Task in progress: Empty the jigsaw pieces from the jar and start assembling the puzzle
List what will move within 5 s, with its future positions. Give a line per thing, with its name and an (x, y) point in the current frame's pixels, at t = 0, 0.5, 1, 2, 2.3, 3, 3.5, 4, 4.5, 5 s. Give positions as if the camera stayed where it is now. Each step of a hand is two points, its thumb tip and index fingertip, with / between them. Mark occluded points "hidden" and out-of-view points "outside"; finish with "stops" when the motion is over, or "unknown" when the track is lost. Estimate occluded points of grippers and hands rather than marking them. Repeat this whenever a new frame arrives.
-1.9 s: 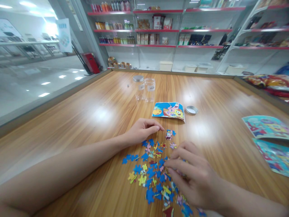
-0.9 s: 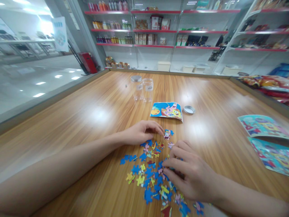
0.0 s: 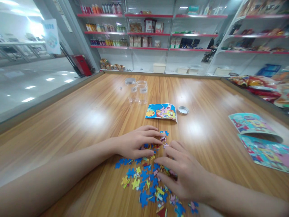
right hand: (159, 174)/(158, 167) (157, 174)/(155, 169) (171, 137)/(170, 139) (171, 138)/(172, 141) (171, 139)/(172, 141) (171, 139)/(169, 137) (171, 140)/(171, 138) (171, 140)/(171, 138) (173, 138)/(171, 137) (172, 140)/(171, 140)

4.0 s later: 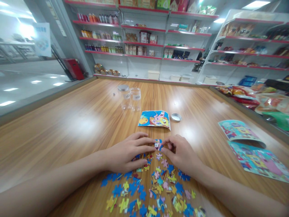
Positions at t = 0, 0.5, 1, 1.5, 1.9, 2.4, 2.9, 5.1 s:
left hand: (146, 163)/(158, 151) (146, 164)/(158, 151) (146, 163)/(157, 151) (147, 163)/(158, 151) (147, 163)/(158, 151) (146, 163)/(158, 151) (146, 163)/(158, 151) (148, 210)/(161, 216)
right hand: (164, 149)/(164, 147) (166, 147)/(164, 146) (166, 149)/(164, 149) (166, 149)/(164, 149) (166, 146)/(163, 146) (167, 147)/(164, 144) (167, 148)/(163, 148) (164, 156)/(160, 159)

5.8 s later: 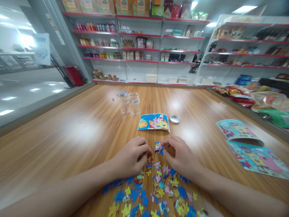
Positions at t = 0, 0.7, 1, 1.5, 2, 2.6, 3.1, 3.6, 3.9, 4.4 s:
left hand: (146, 154)/(152, 156) (147, 155)/(151, 157) (147, 155)/(152, 157) (147, 155)/(152, 157) (148, 155)/(152, 157) (147, 148)/(151, 150) (136, 145)/(142, 143) (138, 160)/(149, 141) (141, 166)/(152, 144) (141, 165)/(152, 151)
right hand: (167, 151)/(163, 148) (167, 151)/(162, 149) (167, 151)/(162, 149) (167, 151)/(162, 150) (165, 157)/(160, 162) (166, 162)/(159, 167) (165, 160)/(160, 166) (164, 160)/(159, 166) stops

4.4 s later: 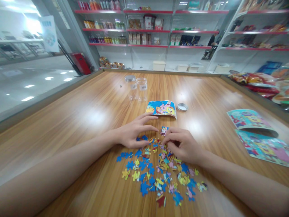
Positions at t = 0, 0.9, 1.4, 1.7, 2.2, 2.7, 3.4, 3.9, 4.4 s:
right hand: (169, 142)/(163, 146) (161, 167)/(157, 163) (155, 174)/(153, 165) (154, 171)/(152, 167) (151, 177)/(155, 169) (152, 173)/(158, 170) (154, 174)/(155, 169) (153, 175)/(150, 167) (153, 174)/(151, 168)

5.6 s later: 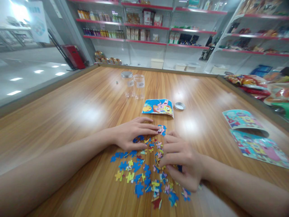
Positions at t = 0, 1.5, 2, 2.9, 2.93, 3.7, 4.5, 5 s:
right hand: (170, 169)/(164, 170) (158, 172)/(154, 170) (162, 163)/(158, 166) (186, 181)/(201, 168) (185, 179)/(200, 167) (187, 170)/(198, 168) (185, 169)/(195, 169) (182, 172)/(193, 167)

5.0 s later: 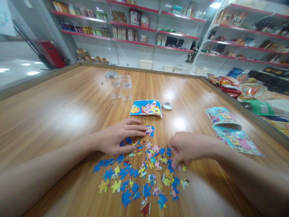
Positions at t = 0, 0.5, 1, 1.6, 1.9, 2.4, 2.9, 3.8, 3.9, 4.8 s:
left hand: (134, 148)/(148, 136) (134, 149)/(147, 136) (133, 148)/(147, 136) (134, 148)/(148, 136) (134, 148)/(148, 136) (135, 135)/(145, 123) (134, 132)/(141, 125) (124, 120)/(131, 124) (126, 130)/(129, 136) (132, 160)/(144, 164)
right hand: (171, 172)/(181, 164) (176, 163)/(179, 157) (167, 143)/(173, 144) (158, 153)/(152, 153) (157, 157)/(151, 158) (158, 147)/(154, 148) (157, 143)/(153, 143) (157, 144)/(154, 144) (157, 144)/(154, 144) (158, 153)/(154, 152)

